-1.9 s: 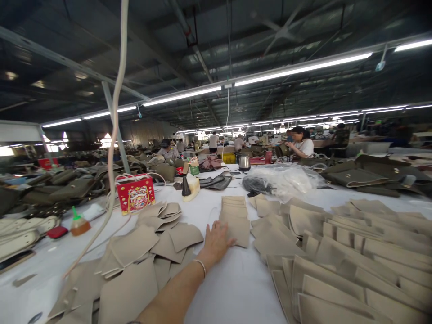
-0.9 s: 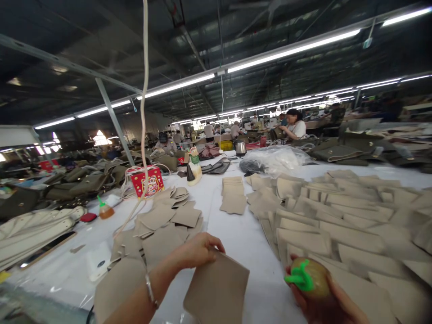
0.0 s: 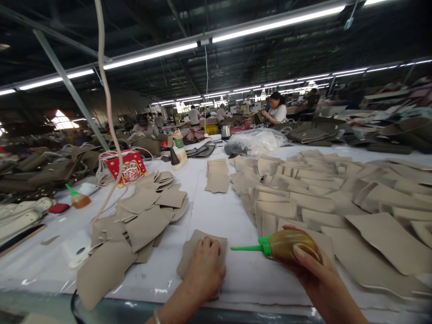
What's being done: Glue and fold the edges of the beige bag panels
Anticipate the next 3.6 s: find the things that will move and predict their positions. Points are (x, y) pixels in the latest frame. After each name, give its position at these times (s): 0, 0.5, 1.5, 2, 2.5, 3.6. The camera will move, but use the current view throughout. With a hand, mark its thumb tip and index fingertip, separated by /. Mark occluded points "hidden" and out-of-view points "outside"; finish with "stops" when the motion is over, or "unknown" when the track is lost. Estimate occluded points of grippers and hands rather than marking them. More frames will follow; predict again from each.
glue bottle with green nozzle: (289, 248) (282, 247) (253, 243) (255, 237) (254, 253) (253, 258)
left hand: (220, 266)/(221, 255) (220, 267)/(220, 251) (214, 250)/(224, 245) (214, 252)/(224, 242) stops
right hand: (294, 244)/(290, 228) (283, 245)/(284, 228) (246, 247)/(250, 226) (250, 241)/(256, 225) (249, 253)/(253, 233) (250, 262)/(253, 241)

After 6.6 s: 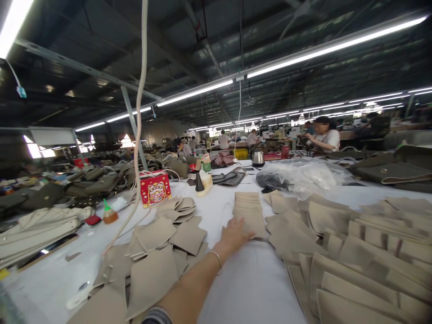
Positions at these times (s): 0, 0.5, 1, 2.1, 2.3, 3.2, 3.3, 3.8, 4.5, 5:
beige bag panel: (188, 237) (180, 236) outside outside outside outside outside outside outside outside
left hand: (249, 233)/(241, 219) (195, 228)/(192, 226) outside/(205, 309) outside outside outside outside outside outside outside

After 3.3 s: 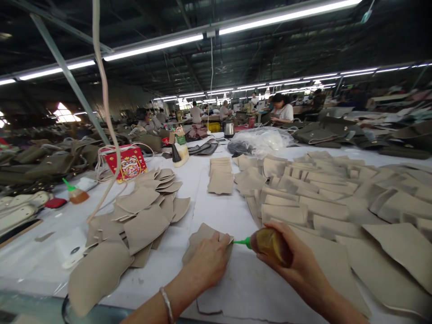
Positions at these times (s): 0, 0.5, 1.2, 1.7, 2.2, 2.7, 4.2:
glue bottle with green nozzle: (269, 244) (268, 242) (273, 240) (268, 261) (270, 259) (270, 261) (274, 249)
right hand: (261, 250)/(265, 227) (262, 247)/(266, 228) (266, 244)/(272, 226) (263, 261)/(266, 238) (264, 268)/(267, 245) (267, 266)/(269, 243) (269, 254)/(275, 236)

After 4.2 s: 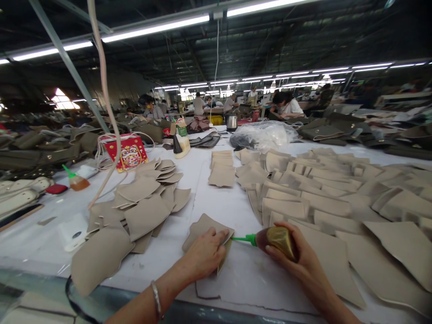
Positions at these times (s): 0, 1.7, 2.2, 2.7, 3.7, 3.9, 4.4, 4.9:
glue bottle with green nozzle: (275, 241) hidden hidden (297, 248) (286, 247) (283, 247) (268, 247) (272, 239)
beige bag panel: (207, 238) (223, 179) stops
beige bag panel: (181, 199) (181, 199) (177, 198) (214, 242) (209, 246) (207, 243) stops
left hand: (221, 245)/(230, 232) (217, 179)/(218, 183) (187, 197)/(186, 194) (226, 250)/(227, 248) (219, 252)/(231, 236) (221, 245)/(230, 237) (222, 245)/(229, 232) (223, 245)/(232, 237)

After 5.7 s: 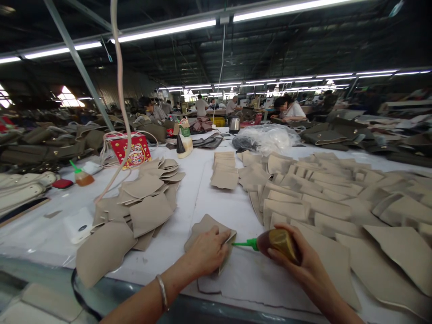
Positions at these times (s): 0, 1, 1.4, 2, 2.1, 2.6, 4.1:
glue bottle with green nozzle: (275, 244) (275, 257) (274, 257) (271, 264) (275, 256) (270, 267) (294, 247)
left hand: (225, 243)/(233, 233) (226, 244)/(231, 231) (226, 243)/(231, 231) (227, 244)/(231, 231) (227, 243)/(231, 232) (226, 243)/(230, 231) (203, 234)/(200, 223)
right hand: (270, 250)/(275, 232) (271, 265)/(274, 243) (271, 265)/(273, 242) (272, 269)/(272, 245) (272, 264)/(274, 241) (271, 270)/(271, 244) (307, 240)/(289, 237)

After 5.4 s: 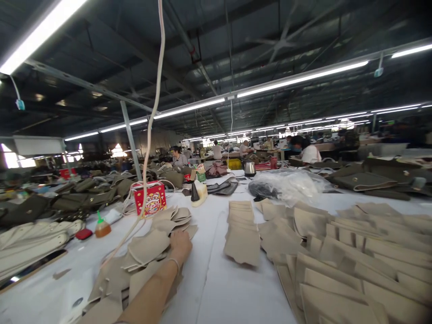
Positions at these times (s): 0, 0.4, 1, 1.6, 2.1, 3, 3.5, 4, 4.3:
beige bag panel: (186, 234) (189, 239) outside outside outside outside stops
beige bag panel: (150, 281) (154, 284) outside outside stops
left hand: (192, 238)/(188, 237) (189, 242)/(193, 243) outside outside outside outside outside outside outside

